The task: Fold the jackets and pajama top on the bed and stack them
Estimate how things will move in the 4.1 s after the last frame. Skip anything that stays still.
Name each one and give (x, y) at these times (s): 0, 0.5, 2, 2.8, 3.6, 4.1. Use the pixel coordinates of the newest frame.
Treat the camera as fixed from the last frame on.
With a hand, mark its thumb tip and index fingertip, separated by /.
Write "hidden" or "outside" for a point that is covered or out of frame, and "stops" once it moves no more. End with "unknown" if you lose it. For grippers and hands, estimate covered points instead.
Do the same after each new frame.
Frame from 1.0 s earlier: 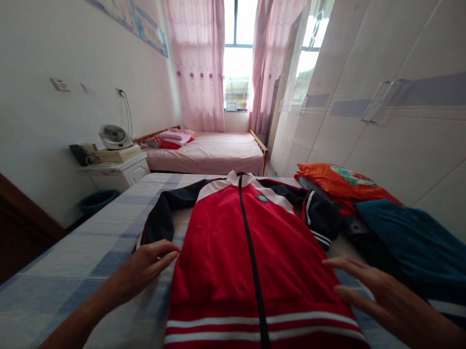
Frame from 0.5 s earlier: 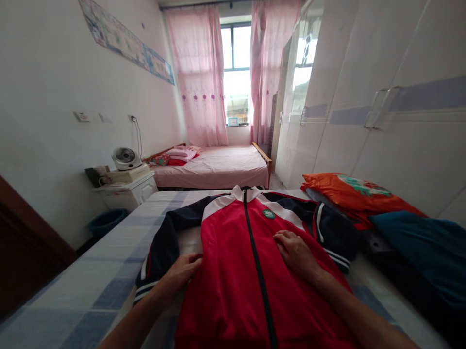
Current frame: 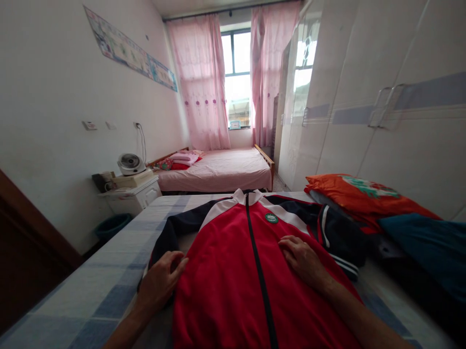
red and navy track jacket: (255, 267) (255, 267) (254, 248) (252, 251) (252, 237) (258, 245)
left hand: (185, 260)/(185, 261) (237, 256)/(240, 244) (261, 256)/(265, 242) (266, 260)/(269, 245) (241, 230)/(250, 236) (247, 245)/(242, 238)
right hand: (285, 249)/(278, 247) (297, 242)/(286, 236) (316, 218)/(312, 219) (331, 243)/(336, 239) (263, 257)/(259, 255) (297, 249)/(291, 250)

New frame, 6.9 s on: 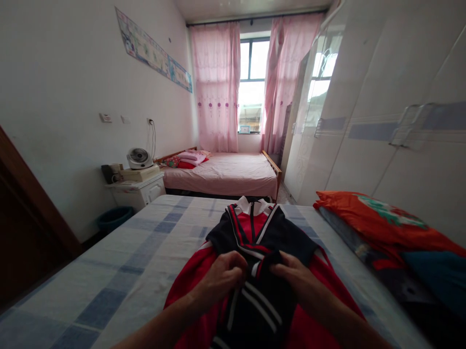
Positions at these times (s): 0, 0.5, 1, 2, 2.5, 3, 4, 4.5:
red and navy track jacket: (255, 276) (251, 267) (255, 275) (256, 269) (253, 263) (250, 255) (242, 249) (242, 264)
right hand: (268, 268)/(266, 263) (286, 251)/(272, 239) (278, 333)/(265, 281) unknown

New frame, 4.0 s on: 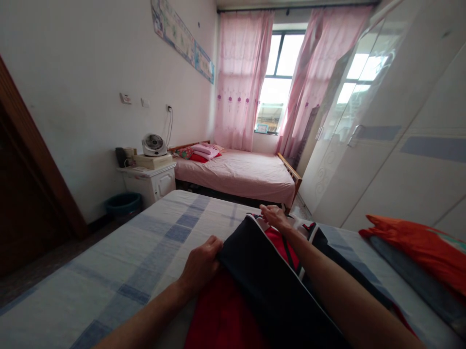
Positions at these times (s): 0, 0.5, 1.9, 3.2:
red and navy track jacket: (280, 289) (287, 318) outside outside
right hand: (258, 207)/(262, 209) (261, 223)/(258, 214) unknown

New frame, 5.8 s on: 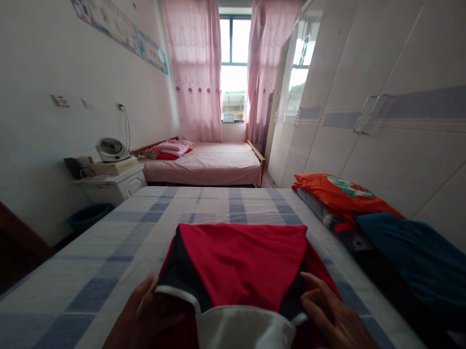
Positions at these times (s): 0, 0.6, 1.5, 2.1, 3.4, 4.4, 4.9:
red and navy track jacket: (244, 284) (241, 288) (245, 253) (245, 239) (243, 240) (265, 230) (278, 231)
left hand: (162, 284)/(167, 276) (162, 291)/(155, 283) (185, 216)/(184, 216) (220, 199)/(217, 193) (197, 211)/(192, 210) (254, 197)/(253, 189) (269, 217)/(273, 209)
right hand: (305, 301)/(299, 278) (319, 284)/(313, 274) (307, 213)/(299, 208) (267, 188)/(270, 184) (256, 205)/(257, 200) (258, 262)/(247, 245) unknown

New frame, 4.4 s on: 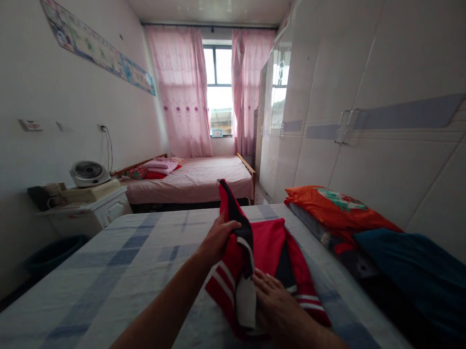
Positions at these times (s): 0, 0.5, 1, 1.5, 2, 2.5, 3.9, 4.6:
red and navy track jacket: (258, 267) (274, 266) (271, 265) (271, 265) (271, 265) (269, 266) (461, 282) (461, 282)
left hand: (242, 226)/(242, 215) (262, 248)/(266, 237) (274, 288)/(270, 258) (256, 231)/(256, 220) (257, 245)/(255, 235) (261, 280)/(265, 259) (258, 277)/(260, 266) (199, 276)/(200, 261)

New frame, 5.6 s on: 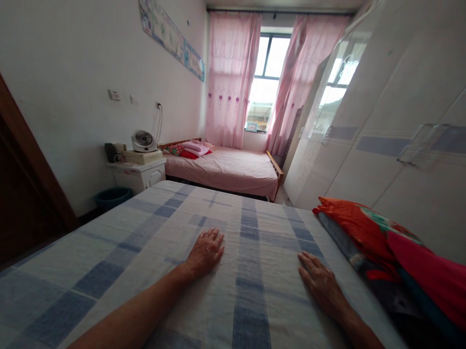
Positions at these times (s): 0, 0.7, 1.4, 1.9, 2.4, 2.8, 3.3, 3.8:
red and navy track jacket: (433, 273) (433, 273) (433, 273) (433, 273) (405, 263) (381, 253) (346, 240) (266, 276)
left hand: (222, 247)/(224, 236) (220, 246)/(223, 235) (219, 246)/(221, 235) (219, 246)/(222, 236) (219, 246)/(222, 236) (220, 247)/(224, 236) (221, 247)/(224, 236) (214, 240)/(216, 242)

